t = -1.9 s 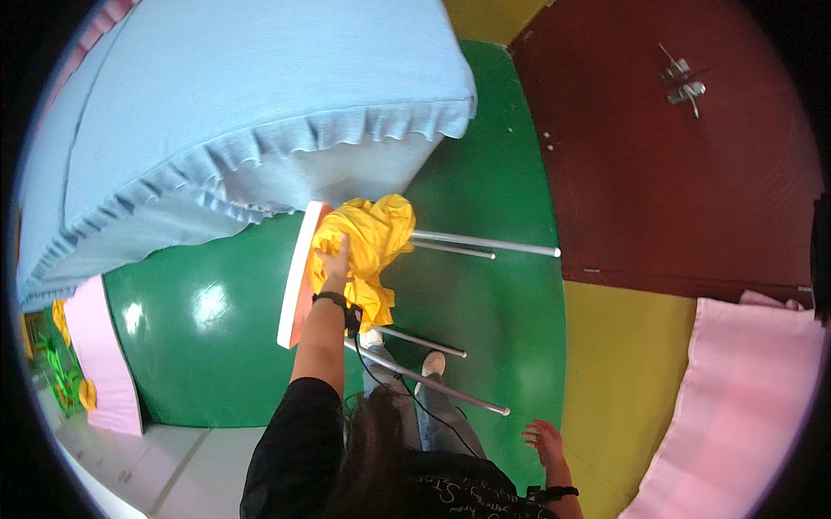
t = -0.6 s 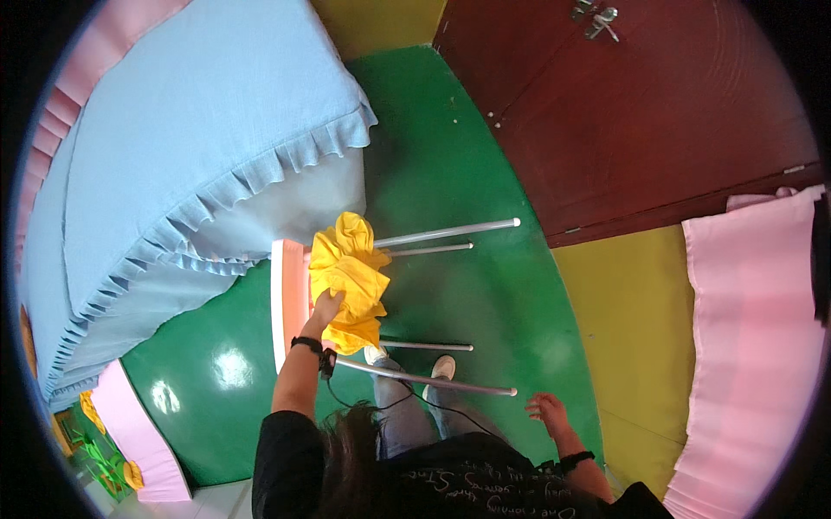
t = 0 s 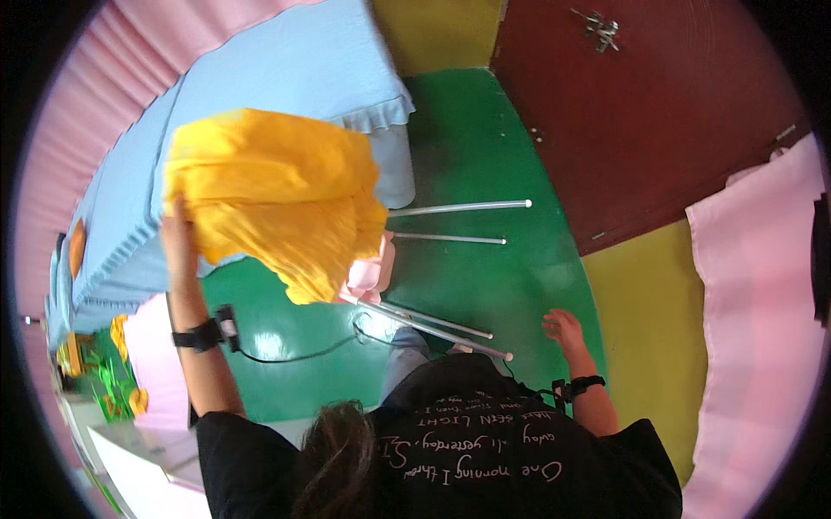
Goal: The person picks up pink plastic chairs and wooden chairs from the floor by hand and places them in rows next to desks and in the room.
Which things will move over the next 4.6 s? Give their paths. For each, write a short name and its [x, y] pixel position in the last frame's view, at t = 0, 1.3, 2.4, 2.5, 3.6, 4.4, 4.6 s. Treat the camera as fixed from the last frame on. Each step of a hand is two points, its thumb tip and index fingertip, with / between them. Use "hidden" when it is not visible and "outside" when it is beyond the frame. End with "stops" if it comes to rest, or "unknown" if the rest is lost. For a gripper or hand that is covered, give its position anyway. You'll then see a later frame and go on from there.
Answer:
yellow cloth: [279, 195] [294, 362] [294, 362] [294, 362] hidden hidden hidden
pink plastic high chair: [369, 272] [369, 272] [356, 253] [363, 256] [507, 255] [591, 381] [589, 384]
left hand: [190, 208]/[187, 196] [289, 328]/[293, 328] [330, 297]/[333, 297] [335, 300]/[339, 300] [442, 305]/[443, 308] [603, 302]/[601, 290] [610, 307]/[615, 299]
right hand: [555, 314]/[551, 311] [486, 322]/[487, 323] [417, 368]/[416, 372] [414, 353]/[413, 355] [554, 307]/[565, 290] [561, 464]/[562, 463] [546, 466]/[547, 468]

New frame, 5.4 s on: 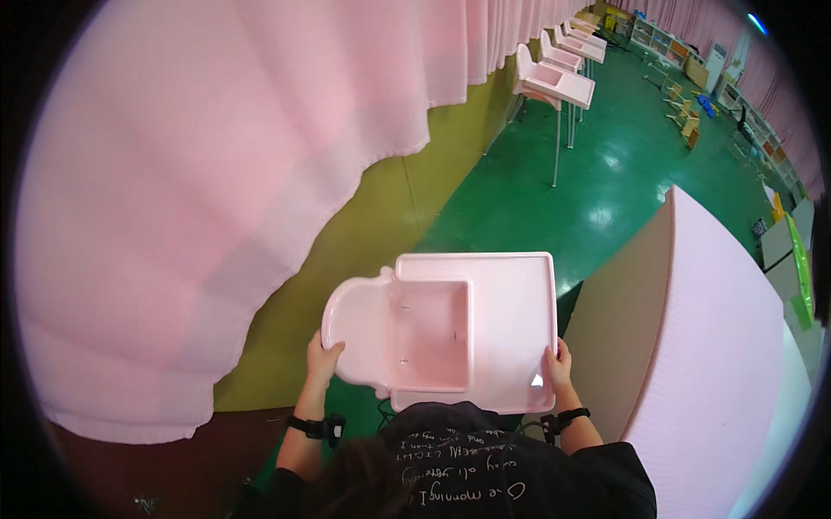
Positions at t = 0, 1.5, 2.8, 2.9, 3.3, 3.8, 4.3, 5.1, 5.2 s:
pink plastic high chair: [439, 333] [531, 114] [529, 113] [534, 111] [534, 102] stops
left hand: [341, 344]/[333, 328] [484, 88]/[482, 83] [483, 93]/[477, 86] [488, 90]/[482, 75] [567, 137]/[570, 136] [619, 146]/[622, 148] [609, 128]/[611, 129] [663, 122]/[663, 124] [664, 118]/[664, 120]
right hand: [547, 347]/[551, 337] [585, 158]/[587, 160] [575, 160]/[578, 163] [574, 161]/[581, 165] [649, 146]/[647, 148] [685, 166]/[683, 166] [691, 175]/[689, 177] [713, 157]/[713, 159] [710, 147]/[709, 148]

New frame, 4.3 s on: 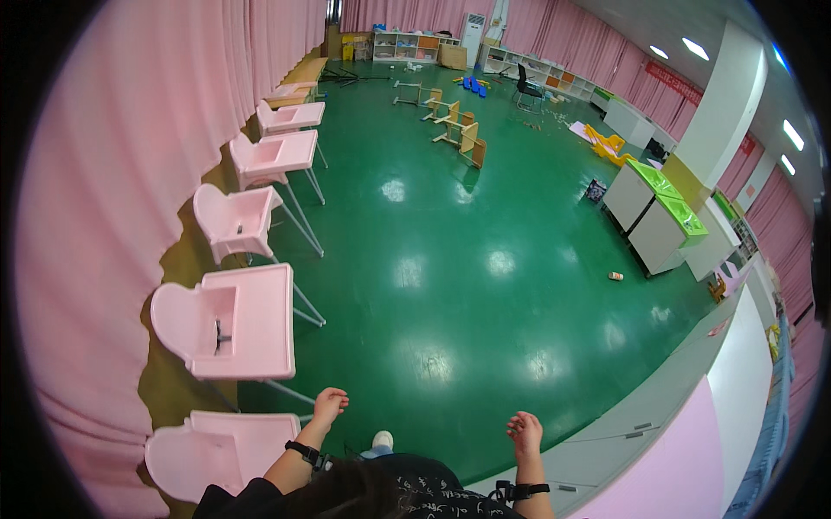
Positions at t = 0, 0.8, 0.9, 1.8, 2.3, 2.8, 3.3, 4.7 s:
left hand: [340, 398]/[345, 394] [433, 255]/[435, 255] [433, 241]/[434, 240] [422, 160]/[423, 161] [395, 140]/[395, 141] [363, 117]/[363, 118] [341, 102]/[340, 103] [309, 92]/[306, 94]
right hand: [524, 413]/[520, 414] [547, 265]/[546, 267] [534, 243]/[532, 244] [483, 142]/[481, 144] [443, 116]/[442, 118] [401, 93]/[399, 94] [376, 82]/[375, 85] [301, 92]/[303, 96]

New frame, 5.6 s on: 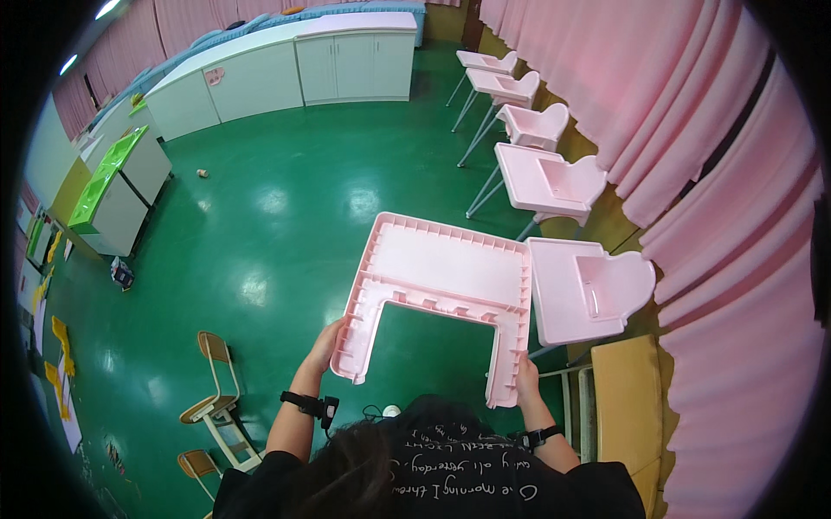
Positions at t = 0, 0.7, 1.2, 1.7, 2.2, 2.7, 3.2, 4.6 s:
pink high chair tray: [441, 276] [366, 118] [374, 73] [436, 64] [475, 63] [470, 76] [497, 103] [495, 112]
left hand: [345, 323]/[357, 326] [333, 191]/[333, 175] [328, 120]/[334, 115] [376, 65]/[385, 61] [427, 57]/[435, 52] [470, 72]/[479, 67] [506, 96]/[511, 100] [494, 113]/[499, 113]
right hand: [525, 352]/[512, 356] [439, 207]/[442, 210] [452, 139]/[450, 152] [484, 101]/[471, 107] [513, 96]/[500, 102] [495, 87]/[506, 94] [506, 128]/[522, 135] [509, 152]/[513, 158]

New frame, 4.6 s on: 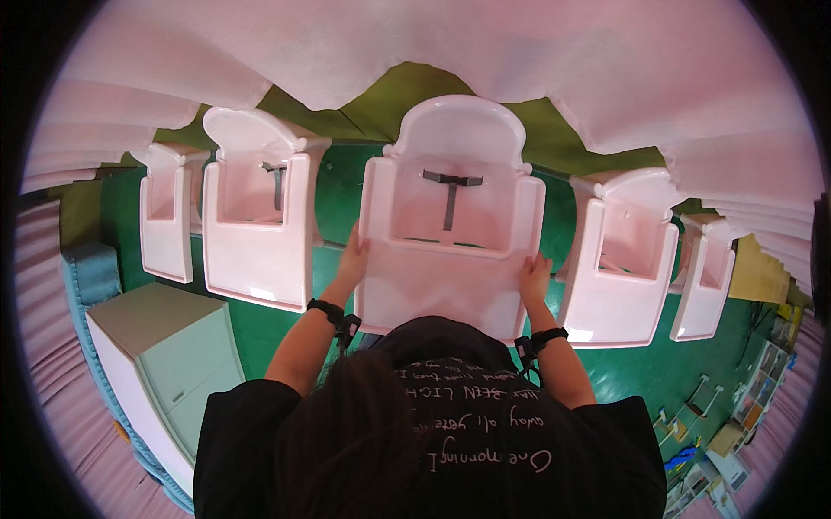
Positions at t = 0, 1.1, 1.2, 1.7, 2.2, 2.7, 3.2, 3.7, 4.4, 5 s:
left hand: [369, 239]/[358, 219] [371, 245]/[360, 226] [370, 246]/[359, 227] [372, 268]/[361, 261] [374, 243]/[356, 228] [392, 218]/[384, 186] [392, 219]/[383, 188] [392, 219]/[383, 186] [389, 222]/[380, 186] [389, 239]/[376, 193]
right hand: [529, 259]/[538, 250] [526, 260]/[537, 253] [525, 259]/[536, 252] [525, 258]/[536, 252] [534, 252]/[534, 250] [528, 233]/[539, 211] [513, 215]/[526, 188] [513, 216]/[526, 187] [513, 219]/[529, 193] [513, 225]/[530, 197]

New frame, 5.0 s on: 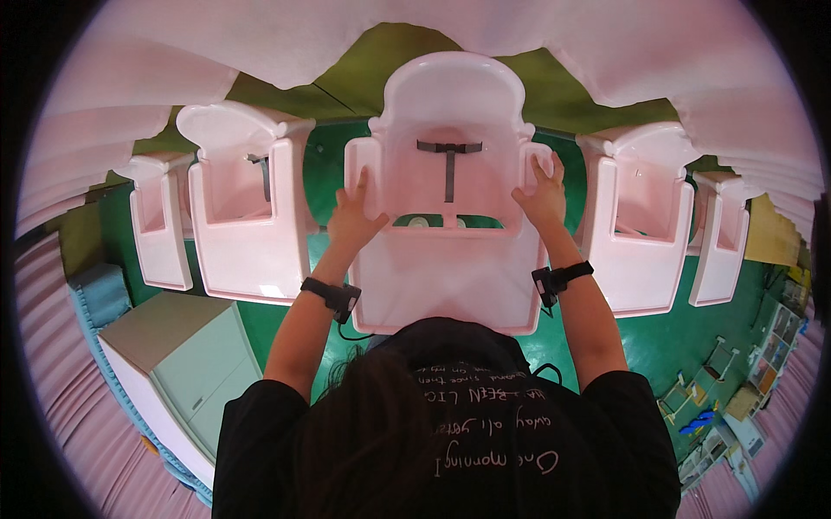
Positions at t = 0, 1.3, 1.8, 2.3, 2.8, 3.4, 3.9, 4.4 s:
pink high chair tray: [447, 272] [446, 260] [447, 257] [447, 259] [447, 262] [449, 262] [449, 263] [453, 228]
left hand: [383, 219]/[363, 171] [385, 210]/[368, 160] [386, 209]/[368, 161] [387, 211]/[367, 164] [389, 214]/[365, 170] [377, 224]/[358, 187] [363, 242]/[357, 208] [347, 191]/[338, 158]
right hand: [519, 192]/[535, 160] [521, 180]/[534, 148] [520, 181]/[535, 148] [518, 185]/[534, 152] [519, 187]/[535, 157] [523, 196]/[548, 166] [549, 210]/[553, 183] [563, 156]/[568, 125]

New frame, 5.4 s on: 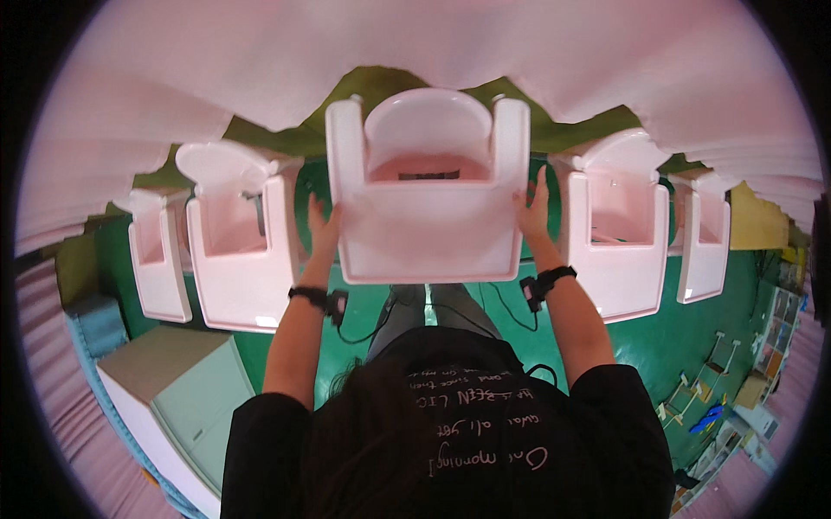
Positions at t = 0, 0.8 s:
pink high chair tray: [428, 223] [445, 214]
left hand: [341, 206]/[317, 194] [455, 276]/[460, 276]
right hand: [520, 197]/[545, 170] [523, 405]/[531, 397]

